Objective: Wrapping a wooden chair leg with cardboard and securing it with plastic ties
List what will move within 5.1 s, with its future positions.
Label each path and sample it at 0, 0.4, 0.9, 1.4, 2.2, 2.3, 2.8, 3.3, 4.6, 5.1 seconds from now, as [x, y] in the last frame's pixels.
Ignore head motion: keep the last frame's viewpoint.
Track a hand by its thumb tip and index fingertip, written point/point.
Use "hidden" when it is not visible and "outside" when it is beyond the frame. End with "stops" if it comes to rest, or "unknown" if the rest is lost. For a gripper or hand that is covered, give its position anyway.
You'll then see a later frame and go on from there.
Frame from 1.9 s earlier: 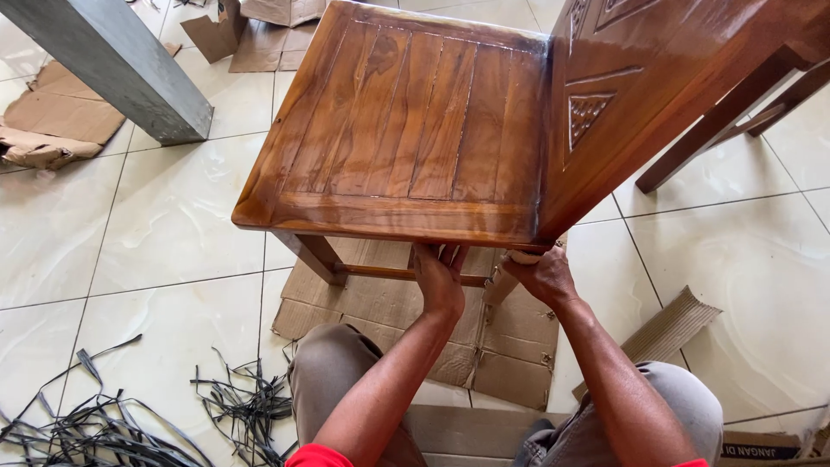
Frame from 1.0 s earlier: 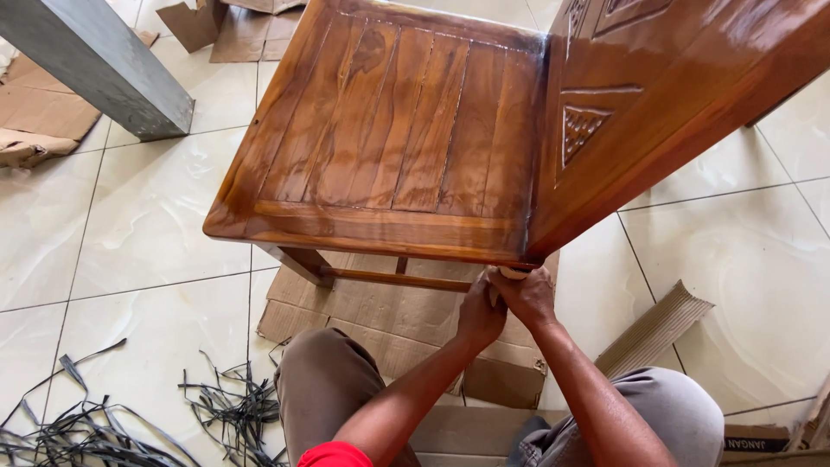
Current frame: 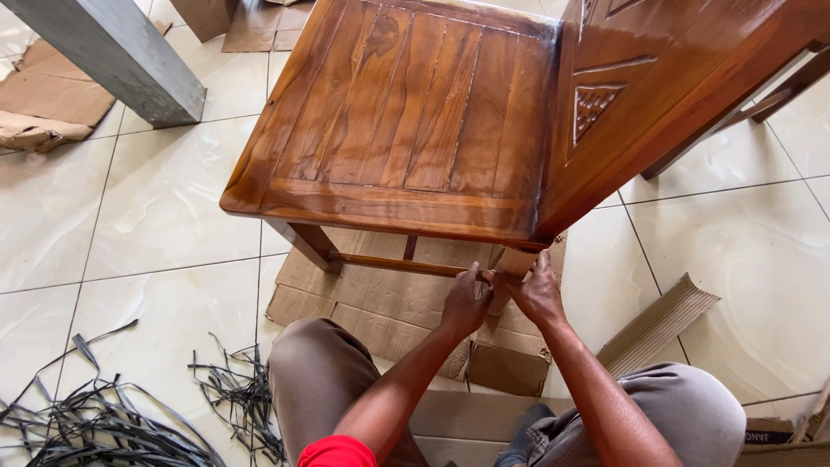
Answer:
black plastic tie: hidden hidden hidden hidden hidden hidden [298, 401] [297, 381] [381, 330] [493, 313]
left hand: [489, 289]/[477, 264] [472, 292]/[460, 270] [435, 321]/[428, 303] [352, 365]/[342, 353] [303, 430]/[300, 425] [305, 434]/[303, 428] [305, 419]/[308, 411] [287, 374]/[279, 372] [361, 316]/[360, 313] [455, 300]/[444, 278]
right hand: [493, 279]/[523, 251] [492, 324]/[523, 300] [454, 357]/[474, 354] [374, 381]/[383, 366] [362, 407]/[371, 391] [361, 407]/[369, 392] [362, 406]/[368, 393] [321, 374]/[321, 374] [393, 331]/[394, 342] [510, 314]/[511, 304]

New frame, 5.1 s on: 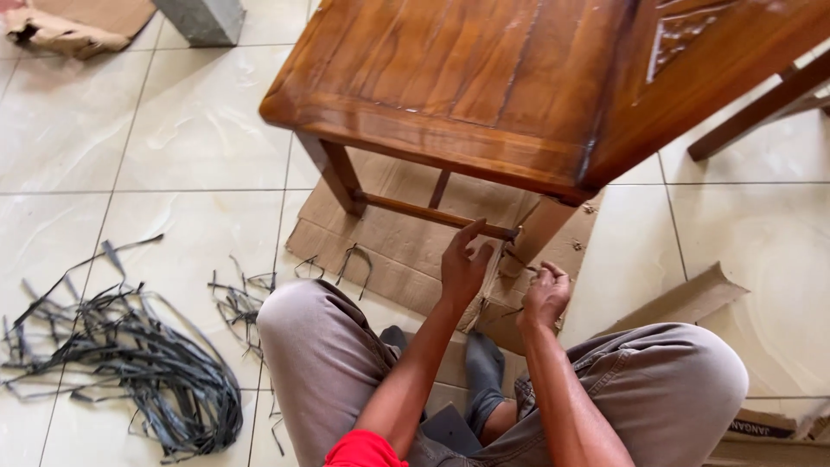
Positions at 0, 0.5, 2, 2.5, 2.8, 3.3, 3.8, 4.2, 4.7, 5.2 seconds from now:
black plastic tie: [524, 266] [576, 223] [563, 222] [562, 225] [565, 224] [573, 221] [606, 203] [615, 206] [581, 220] [581, 225]
folded cardboard sleeve: [537, 233] [553, 224] [539, 231] [539, 234] [541, 233] [553, 221] stops
left hand: [492, 243]/[483, 221] [554, 238]/[551, 202] [531, 221]/[532, 212] [538, 207]/[542, 213] [539, 208]/[538, 215] [558, 231]/[548, 217] [561, 230]/[545, 217] [558, 232]/[548, 211] [560, 231]/[551, 209] [566, 231]/[547, 224]
right hand: [542, 268]/[544, 260] [550, 224]/[568, 209] [547, 213]/[551, 192] [545, 219]/[551, 199] [542, 217]/[556, 197] [558, 223]/[577, 193] [611, 204]/[622, 191] [607, 204]/[596, 209] [588, 216]/[572, 213] [560, 224]/[565, 206]

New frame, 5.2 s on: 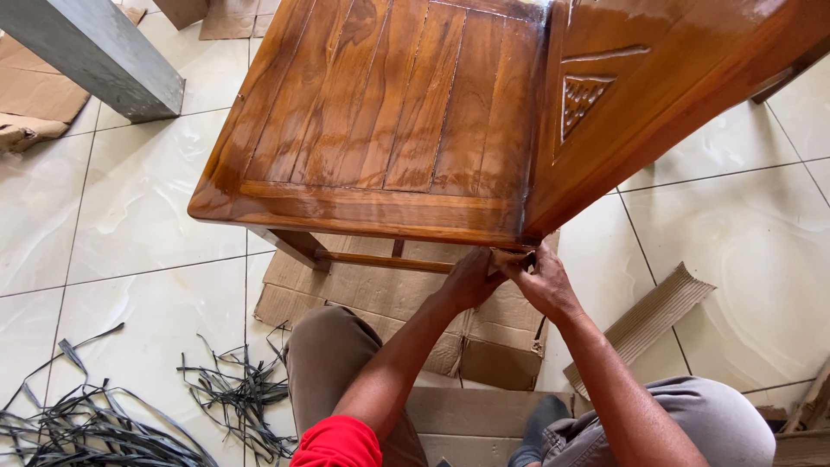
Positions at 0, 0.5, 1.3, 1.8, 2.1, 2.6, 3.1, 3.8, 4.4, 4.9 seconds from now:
black plastic tie: [529, 263] [521, 262] [516, 262] [487, 259] [493, 261] [509, 263] [505, 264] [500, 271] stops
left hand: [515, 272]/[497, 264] [508, 265]/[498, 265] [470, 237]/[461, 244] [484, 256]/[484, 260] [490, 254]/[488, 259] [491, 261]/[485, 266] [498, 271]/[490, 277] [501, 280]/[497, 284] [503, 291]/[500, 294] [505, 298]/[507, 299]
right hand: [507, 268]/[510, 245] [489, 261]/[504, 242] [489, 261]/[500, 242] [491, 259]/[507, 248] [488, 258]/[511, 258] [513, 269]/[516, 256] [513, 280]/[512, 263] [504, 300]/[500, 291] [514, 295]/[511, 288] [497, 282]/[501, 280]

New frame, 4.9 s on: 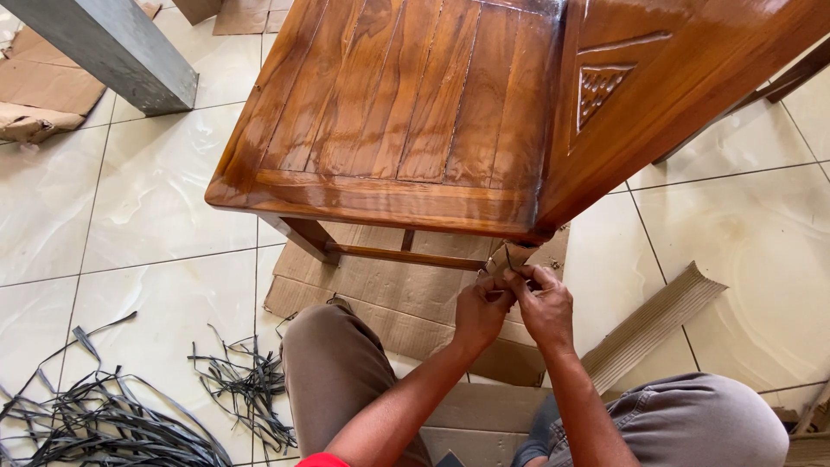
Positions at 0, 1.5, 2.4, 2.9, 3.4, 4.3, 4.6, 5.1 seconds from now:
left hand: [515, 293]/[517, 295] [498, 279]/[505, 267] [500, 277]/[503, 276] [509, 279]/[510, 278] [503, 257]/[505, 263] [514, 264]/[508, 262] [510, 275]/[508, 262] [515, 279]/[513, 277]
right hand: [507, 277]/[511, 275] [521, 280]/[530, 258] [519, 283]/[513, 265] [513, 275]/[512, 267] [516, 271]/[514, 268] [525, 271]/[523, 264] [520, 273]/[516, 266] [525, 279]/[518, 271]

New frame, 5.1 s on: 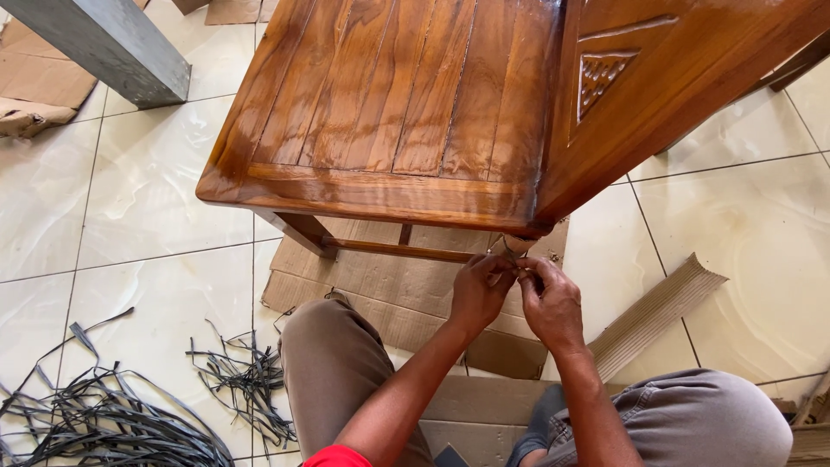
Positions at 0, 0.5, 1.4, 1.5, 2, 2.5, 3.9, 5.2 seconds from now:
black plastic tie: [515, 256] [520, 257] [523, 253] [523, 254] [524, 252] [524, 250] [527, 257] [530, 248]
left hand: [514, 275]/[513, 273] [512, 273]/[513, 274] [509, 275]/[522, 282] [509, 277]/[523, 280] [499, 274]/[513, 275] [502, 266]/[510, 263] [508, 244]/[512, 263] [516, 262]/[515, 260]
right hand: [525, 275]/[518, 267] [543, 259]/[545, 262] [565, 245]/[563, 251] [568, 242]/[567, 249] [558, 217]/[562, 224] [538, 250]/[538, 249] [531, 263]/[527, 256] [529, 259]/[529, 257]

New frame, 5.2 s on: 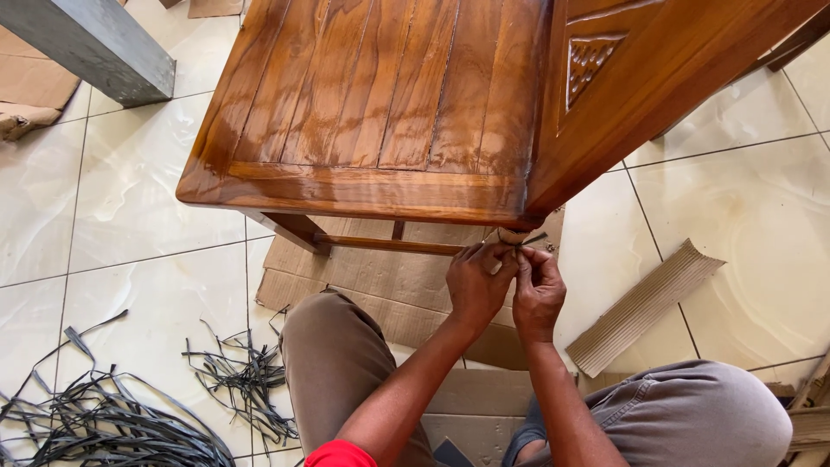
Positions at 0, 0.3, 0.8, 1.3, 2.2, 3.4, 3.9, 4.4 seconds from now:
left hand: [510, 257]/[509, 255] [511, 260]/[513, 258] [508, 268]/[515, 260] [510, 275]/[519, 263] [509, 255]/[513, 251] stops
right hand: [523, 254]/[524, 251] [522, 259]/[521, 251] [520, 256]/[518, 250] [526, 253]/[518, 252] [525, 251]/[517, 254] [536, 247]/[535, 245] [542, 243]/[541, 252] [530, 249]/[527, 261]

